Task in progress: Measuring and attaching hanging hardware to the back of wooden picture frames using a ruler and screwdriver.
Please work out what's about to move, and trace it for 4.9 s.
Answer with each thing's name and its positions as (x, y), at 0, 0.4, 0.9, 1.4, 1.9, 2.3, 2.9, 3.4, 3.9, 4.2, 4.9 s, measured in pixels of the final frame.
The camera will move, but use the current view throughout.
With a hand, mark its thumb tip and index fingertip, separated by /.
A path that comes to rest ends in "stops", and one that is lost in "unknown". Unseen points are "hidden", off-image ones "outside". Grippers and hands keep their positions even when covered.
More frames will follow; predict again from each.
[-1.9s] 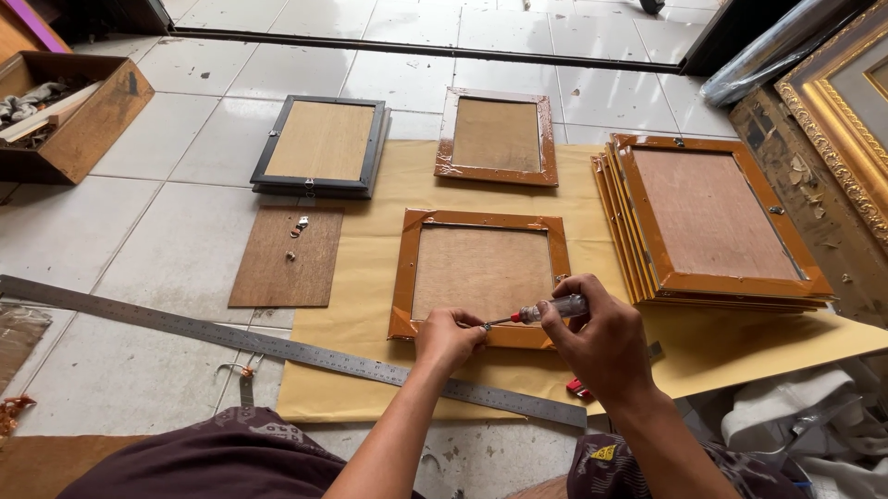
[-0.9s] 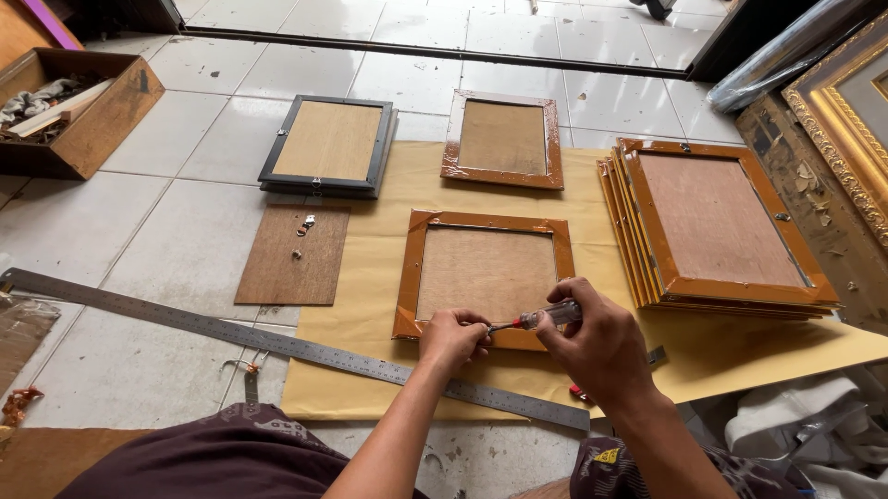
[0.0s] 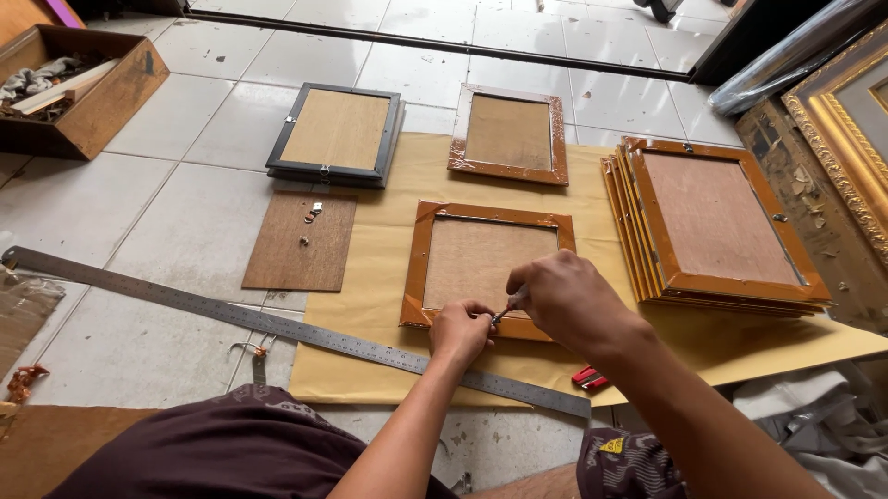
screwdriver with clear and red handle: (512, 302) (511, 311) (508, 303) (501, 299) (490, 305) (503, 303) (501, 305) (504, 302) (499, 304) (507, 299) (491, 310)
small metal hanger with screw: (494, 320) (483, 345) (480, 337) (474, 329) (483, 332) stops
left hand: (488, 324)/(498, 318) (490, 360)/(488, 353) (504, 377)/(487, 327) (514, 388)/(500, 340) (523, 393)/(504, 345) (520, 396)/(500, 344) (521, 391)/(504, 346) (519, 395)/(504, 347) (524, 398)/(513, 353) (521, 396)/(509, 345) (530, 392)/(504, 343)
right hand: (528, 300)/(516, 306) (500, 293)/(537, 308) (515, 302)/(505, 294) (499, 303)/(517, 267) (485, 287)/(502, 310) (514, 301)/(492, 288) (486, 304)/(513, 263) (498, 269)/(524, 298) (505, 292)/(497, 301) (519, 276)/(531, 286) (491, 288)/(502, 313)

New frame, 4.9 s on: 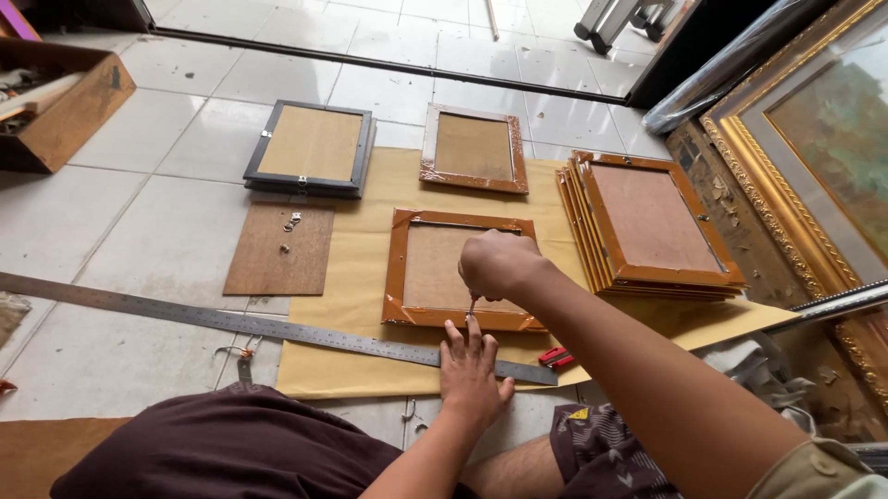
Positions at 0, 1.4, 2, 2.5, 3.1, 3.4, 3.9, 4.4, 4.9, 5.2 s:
screwdriver with clear and red handle: (476, 295) (483, 284) (489, 285) (494, 287) (484, 288) stops
right hand: (476, 276)/(486, 298) (475, 259)/(493, 276) (515, 272)/(489, 283) (492, 265)/(512, 285) (482, 267)/(501, 288) (483, 293)/(475, 250) (490, 269)/(508, 283) (505, 274)/(486, 280) (481, 272)/(504, 280) (508, 267)/(484, 292)

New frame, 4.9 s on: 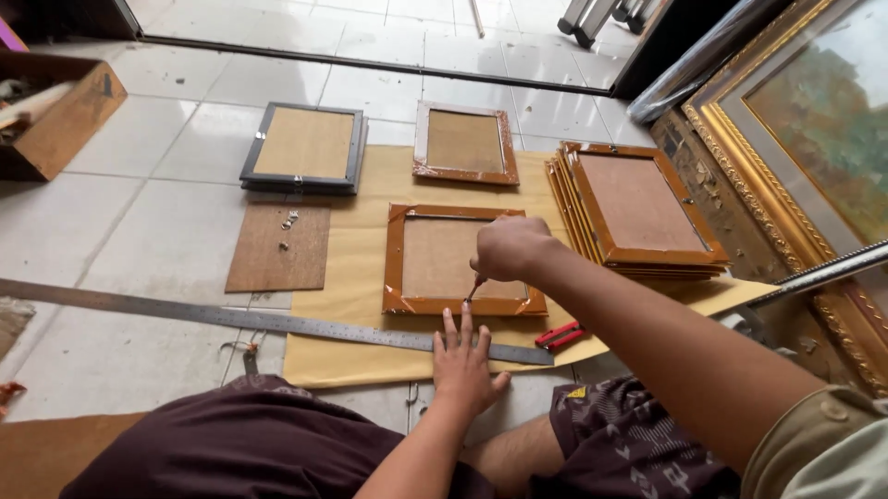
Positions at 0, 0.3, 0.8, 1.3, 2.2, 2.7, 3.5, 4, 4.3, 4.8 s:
right hand: (476, 266)/(499, 274) (502, 260)/(479, 286) (485, 259)/(510, 266) (480, 255)/(498, 272) (481, 256)/(489, 276) (480, 278)/(469, 276) (490, 273)/(483, 279) (500, 275)/(479, 267) (463, 283)/(461, 276) (508, 266)/(488, 280)

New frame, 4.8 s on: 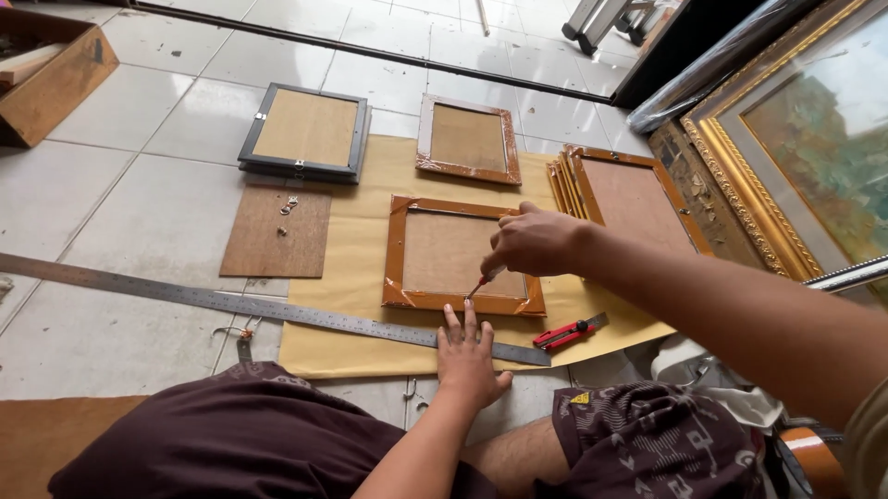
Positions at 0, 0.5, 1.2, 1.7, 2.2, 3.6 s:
right hand: (512, 262)/(491, 275) (487, 256)/(499, 273) (476, 257)/(483, 272) (498, 279)/(490, 286) (491, 278)/(497, 255) (482, 251)/(482, 263)

